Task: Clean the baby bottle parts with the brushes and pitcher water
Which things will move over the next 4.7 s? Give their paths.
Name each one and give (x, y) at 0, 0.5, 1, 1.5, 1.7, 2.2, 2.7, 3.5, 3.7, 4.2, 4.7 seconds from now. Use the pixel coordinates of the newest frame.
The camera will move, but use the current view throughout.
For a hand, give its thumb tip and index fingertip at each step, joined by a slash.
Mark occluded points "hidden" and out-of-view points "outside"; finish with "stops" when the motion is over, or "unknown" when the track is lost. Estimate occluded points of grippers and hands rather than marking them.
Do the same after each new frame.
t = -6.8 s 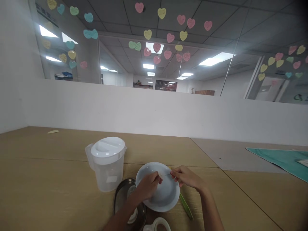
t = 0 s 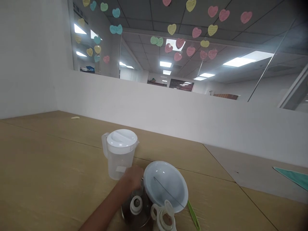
white bottle collar with nipple: (136, 205) (136, 207) (156, 172) (179, 179) (185, 178) (177, 174) (185, 177) (179, 198) (184, 208) (176, 215) (171, 210)
baby bottle with white handles: (165, 221) (165, 221) (165, 221) (165, 221) (165, 221) (165, 221) (165, 221) (168, 223) (176, 220) (172, 224) (171, 222)

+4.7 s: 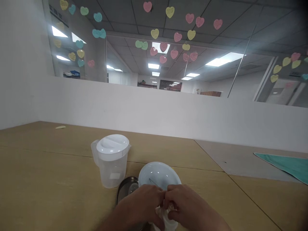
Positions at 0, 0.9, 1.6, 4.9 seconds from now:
white bottle collar with nipple: (168, 210) (163, 222) (164, 222) hidden
baby bottle with white handles: (165, 223) (162, 229) (163, 229) hidden
left hand: outside/(164, 213) outside/(157, 225) outside/(162, 225) (163, 227)/(163, 218)
right hand: (175, 214)/(165, 214) (168, 221)/(155, 225) (172, 219)/(157, 223) (163, 223)/(158, 219)

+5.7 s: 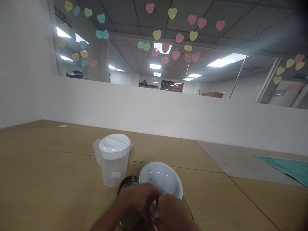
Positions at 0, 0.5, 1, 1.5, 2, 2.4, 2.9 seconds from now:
clear dome bottle cap: (135, 189) (135, 193) (141, 189) (151, 185) (161, 206) (161, 209) (161, 209)
left hand: (153, 227)/(160, 211) (134, 193)/(139, 187) unknown
right hand: (161, 219)/(159, 216) (159, 220)/(160, 211) (157, 222)/(159, 207) (156, 218)/(162, 194) (163, 224)/(162, 206) (166, 224)/(163, 213) (167, 220)/(163, 216)

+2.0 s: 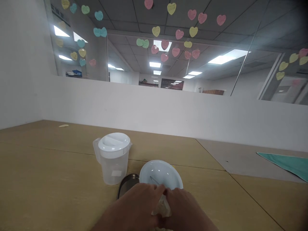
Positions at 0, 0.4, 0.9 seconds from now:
left hand: (161, 221)/(163, 203) (155, 221)/(157, 211) (155, 229)/(156, 214)
right hand: (163, 222)/(162, 205) (166, 222)/(163, 211) (167, 218)/(163, 214)

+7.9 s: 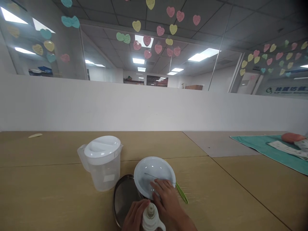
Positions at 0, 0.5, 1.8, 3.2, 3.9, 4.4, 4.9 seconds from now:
white bottle collar with nipple: (151, 213) (151, 213) (155, 215) (175, 195) (173, 158) (169, 167) (164, 169)
clear dome bottle cap: (153, 188) (153, 188) (153, 188) (153, 188) (161, 167) (153, 167) (159, 168)
left hand: outside/(149, 202) (151, 229)/(149, 202) outside/(150, 203) outside/(150, 204) (155, 168)/(159, 166) (147, 170)/(148, 164) (154, 179)/(161, 162)
right hand: (155, 194)/(149, 184) (144, 224)/(146, 205) (159, 229)/(163, 198) (171, 211)/(175, 186) (169, 163)/(174, 156) (165, 171)/(169, 162) (160, 175)/(164, 164)

